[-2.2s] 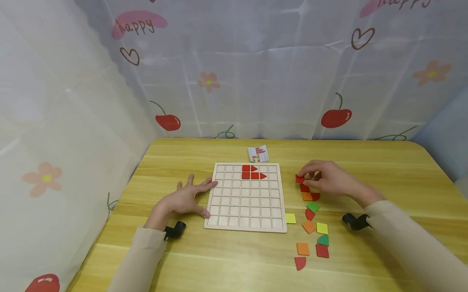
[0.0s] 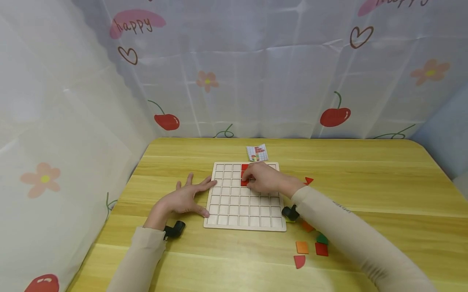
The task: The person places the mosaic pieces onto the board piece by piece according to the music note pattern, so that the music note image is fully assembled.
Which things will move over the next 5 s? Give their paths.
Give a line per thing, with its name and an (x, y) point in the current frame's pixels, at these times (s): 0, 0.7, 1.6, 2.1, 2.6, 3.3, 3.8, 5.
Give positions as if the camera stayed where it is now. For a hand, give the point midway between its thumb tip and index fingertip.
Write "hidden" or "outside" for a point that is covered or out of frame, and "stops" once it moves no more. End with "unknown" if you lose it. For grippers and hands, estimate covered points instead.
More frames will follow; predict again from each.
red square tile: (304, 187) (304, 187) (304, 187) (308, 188) (314, 188) (321, 189) (320, 185) (273, 180)
right hand: (247, 183) (254, 181) (299, 183) (308, 188) (316, 189) (322, 190) (322, 186) (275, 182)

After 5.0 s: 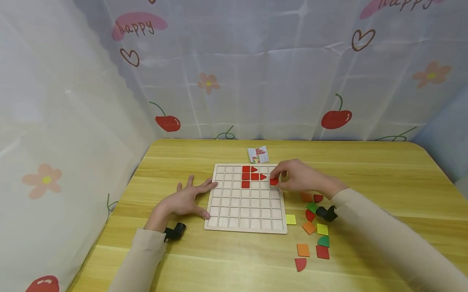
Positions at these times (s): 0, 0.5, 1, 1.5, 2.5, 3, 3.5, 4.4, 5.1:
red square tile: (274, 182) (259, 184) stops
red square tile: (322, 252) (322, 252) (322, 252) (322, 252) (322, 252) (322, 252) (322, 252) (320, 250) (319, 241)
right hand: (276, 184) (262, 185) (257, 185) (259, 187) (291, 208) (303, 227) (313, 245) (320, 254) (319, 245)

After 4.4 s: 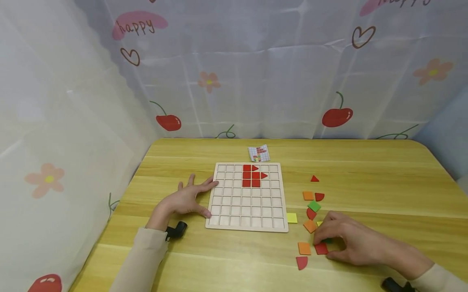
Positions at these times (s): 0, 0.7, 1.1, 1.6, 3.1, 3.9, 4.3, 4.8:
red square tile: (321, 248) (320, 239) (317, 220) (305, 198) (267, 181) stops
right hand: (321, 252) (320, 243) (318, 223) (306, 201) (268, 184) (265, 185) (281, 178) (305, 178)

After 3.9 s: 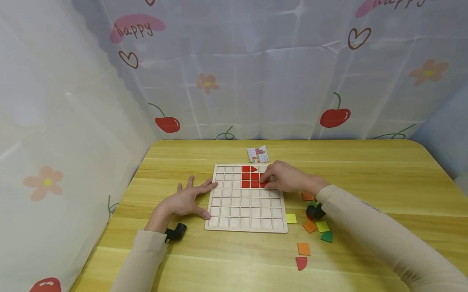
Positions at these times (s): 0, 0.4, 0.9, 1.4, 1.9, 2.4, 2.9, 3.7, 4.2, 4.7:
red triangle tile: hidden hidden hidden (314, 179) (313, 178) (308, 176) (291, 176) (275, 184) stops
right hand: (264, 186) (279, 178) (303, 178) (315, 181) (314, 179) (308, 178) (292, 178) (274, 186) stops

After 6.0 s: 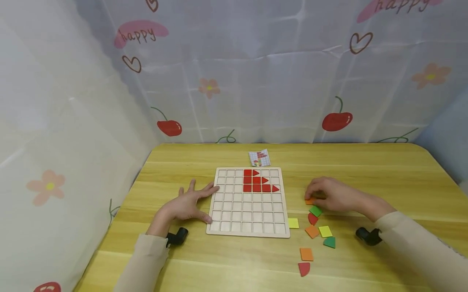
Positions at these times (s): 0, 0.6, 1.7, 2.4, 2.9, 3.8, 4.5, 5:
orange square tile: (310, 201) (310, 200) (299, 195) (281, 192) (275, 191) (264, 191) (252, 195) (246, 197)
right hand: (311, 204) (312, 202) (300, 197) (282, 194) (276, 193) (265, 192) (254, 195) (249, 198)

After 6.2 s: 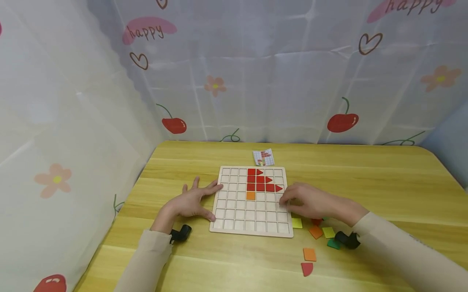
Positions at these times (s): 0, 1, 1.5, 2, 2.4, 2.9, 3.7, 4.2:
green square tile: hidden (325, 214) (325, 215) (319, 208) (303, 202) (280, 198) (255, 201) (250, 205)
right hand: (285, 208) (324, 217) (324, 218) (319, 209) (304, 203) (283, 201) (257, 204) (252, 206)

